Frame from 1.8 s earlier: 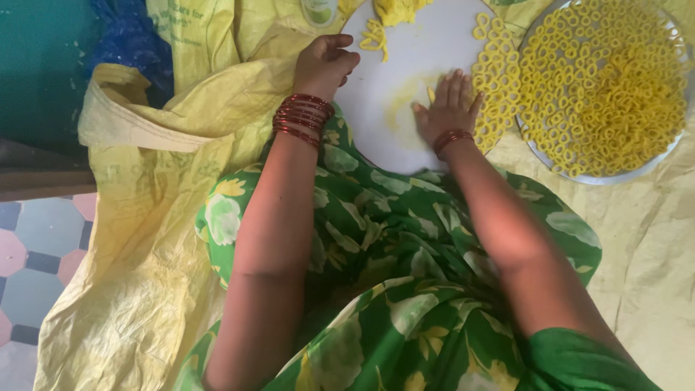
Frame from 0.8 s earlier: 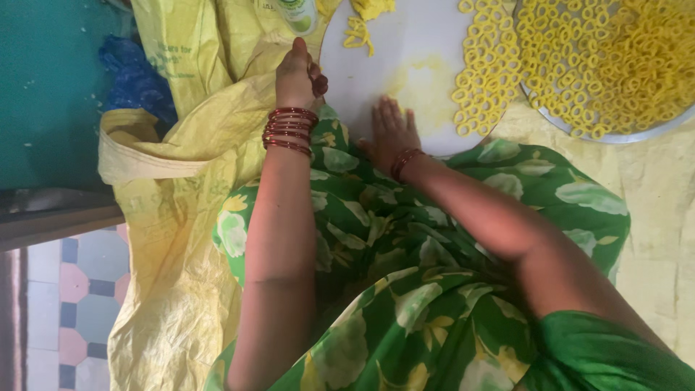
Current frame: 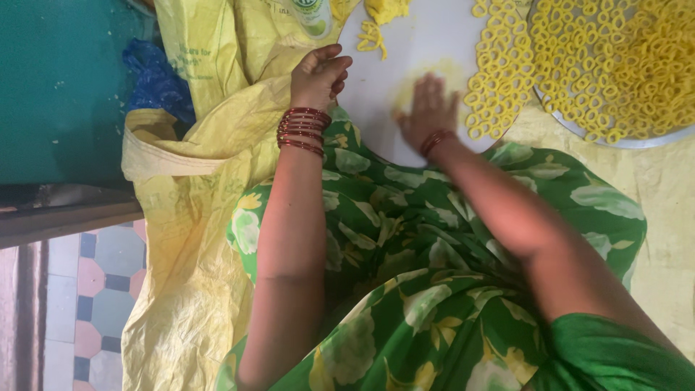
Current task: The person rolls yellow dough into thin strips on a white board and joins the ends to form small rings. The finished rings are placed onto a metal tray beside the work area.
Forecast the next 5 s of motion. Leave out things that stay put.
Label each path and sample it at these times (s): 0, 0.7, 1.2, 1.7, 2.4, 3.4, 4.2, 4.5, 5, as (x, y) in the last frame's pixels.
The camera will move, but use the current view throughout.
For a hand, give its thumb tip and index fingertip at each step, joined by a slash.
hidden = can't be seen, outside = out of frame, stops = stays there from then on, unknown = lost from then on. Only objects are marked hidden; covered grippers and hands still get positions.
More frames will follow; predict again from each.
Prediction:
left hand: (346, 62)/(340, 50) (338, 53)/(338, 51) (333, 52)/(336, 52) (332, 53)/(336, 52) (329, 53)/(335, 53) (332, 49)/(340, 52) (325, 48)/(337, 54) (326, 50)/(336, 54) (333, 50)/(340, 51)
right hand: (398, 115)/(418, 81) (410, 104)/(432, 71) (377, 132)/(389, 94) (377, 134)/(387, 97) (374, 136)/(381, 99) (407, 111)/(420, 72) (377, 141)/(382, 102) (404, 104)/(419, 68) (379, 130)/(384, 94)

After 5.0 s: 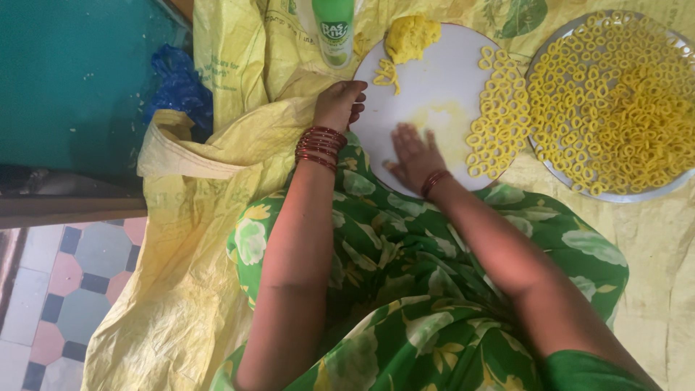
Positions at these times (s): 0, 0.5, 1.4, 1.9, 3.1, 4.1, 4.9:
left hand: (360, 85)/(365, 87) (373, 96)/(370, 89) stops
right hand: (388, 163)/(397, 131) (391, 165)/(407, 132) (403, 154)/(421, 123) (381, 173)/(398, 140) (424, 136)/(439, 104) (401, 151)/(413, 117) (392, 163)/(400, 127)

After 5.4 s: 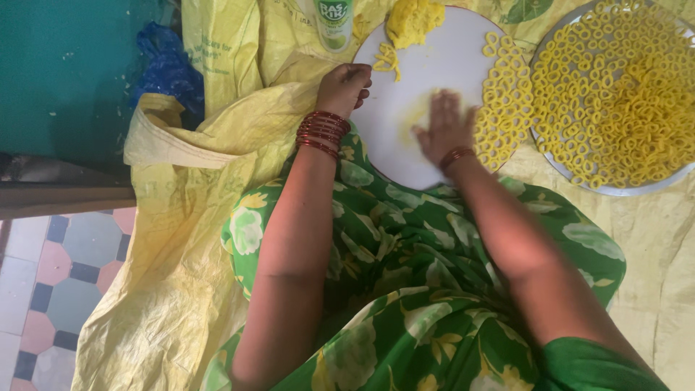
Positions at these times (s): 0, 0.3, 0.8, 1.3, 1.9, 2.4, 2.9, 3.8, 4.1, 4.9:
small piece of yellow dough: hidden hidden hidden (446, 100) (413, 108) hidden hidden hidden hidden (412, 124)
left hand: (368, 71)/(369, 72) (368, 71)/(369, 71) (368, 71)/(369, 73) (367, 73)/(369, 72) (367, 71)/(369, 71) (369, 70)/(368, 71) (383, 83)/(377, 80) (376, 76)/(374, 81) stops
right hand: (415, 127)/(436, 94) (387, 151)/(400, 115) (401, 137)/(418, 103) (437, 117)/(460, 90) (405, 126)/(424, 96) (375, 154)/(380, 117) (402, 127)/(421, 90) (387, 143)/(397, 110) (419, 125)/(439, 90) (403, 162)/(427, 130)

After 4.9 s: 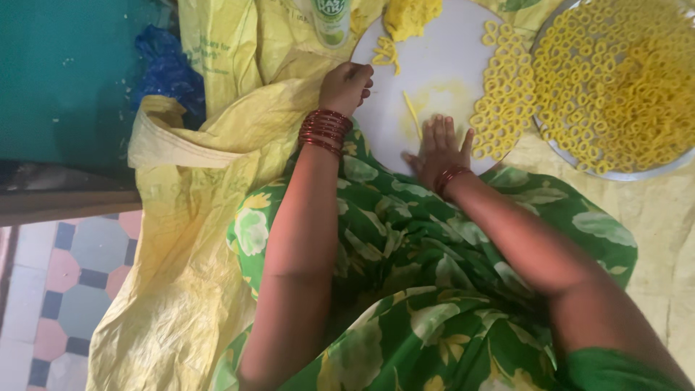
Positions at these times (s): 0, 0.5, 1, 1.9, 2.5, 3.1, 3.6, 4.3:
small piece of yellow dough: (413, 115) (424, 103) (422, 106) (407, 131) hidden hidden (412, 112) (421, 107)
left hand: (370, 68)/(371, 74) (372, 66)/(372, 71) (372, 68)/(371, 74) (373, 67)/(373, 74) (376, 68)/(375, 74) (377, 68)/(377, 74) (383, 62)/(383, 67) (383, 58)/(383, 64)
right hand: (405, 154)/(428, 120) (414, 147)/(436, 113) (417, 143)/(440, 109) (402, 192)/(414, 163) (381, 164)/(386, 124) (380, 168)/(388, 125) (418, 120)/(437, 81) (421, 117)/(440, 79)

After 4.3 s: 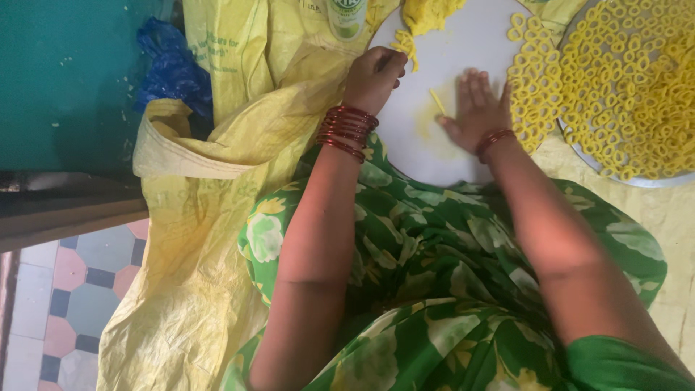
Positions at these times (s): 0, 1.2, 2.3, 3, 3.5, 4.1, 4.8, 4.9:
small piece of yellow dough: (440, 104) (439, 95) (445, 100) (456, 108) (456, 102) (468, 102) (456, 90) (450, 90)
left hand: (402, 55)/(402, 61) (403, 58)/(403, 63) (402, 63)/(398, 68) (396, 63)/(394, 68) (395, 67)/(394, 70) (395, 72)/(395, 74) (401, 81)/(393, 87) (404, 85)/(396, 83)
right hand: (440, 116)/(462, 75) (438, 103)/(457, 69) (434, 130)/(461, 96) (498, 92)/(518, 69) (452, 131)/(480, 100) (511, 110)/(533, 81) (463, 106)/(467, 102) (456, 101)/(462, 96)

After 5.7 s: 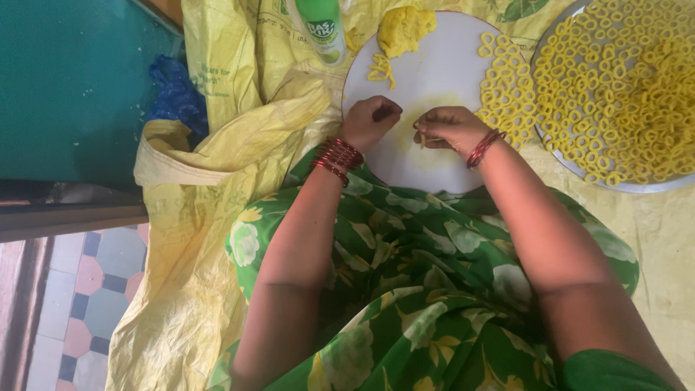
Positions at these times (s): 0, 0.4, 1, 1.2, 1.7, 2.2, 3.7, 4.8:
small piece of yellow dough: (421, 135) (421, 118) (415, 113) (417, 115) (418, 120) (420, 125) (422, 121) hidden
left hand: (397, 117)/(397, 113) (415, 140)/(410, 125) (400, 111)/(409, 100) (408, 113)/(410, 97) (417, 118)/(423, 113) (417, 126)/(417, 118) (406, 108)/(413, 114) (407, 100)/(416, 108)
right hand: (423, 126)/(418, 127) (432, 110)/(433, 104) (431, 111)/(432, 106) (427, 115)/(426, 112) (428, 116)/(421, 117) (431, 123)/(426, 103) (430, 120)/(429, 101) (508, 140)/(503, 130)

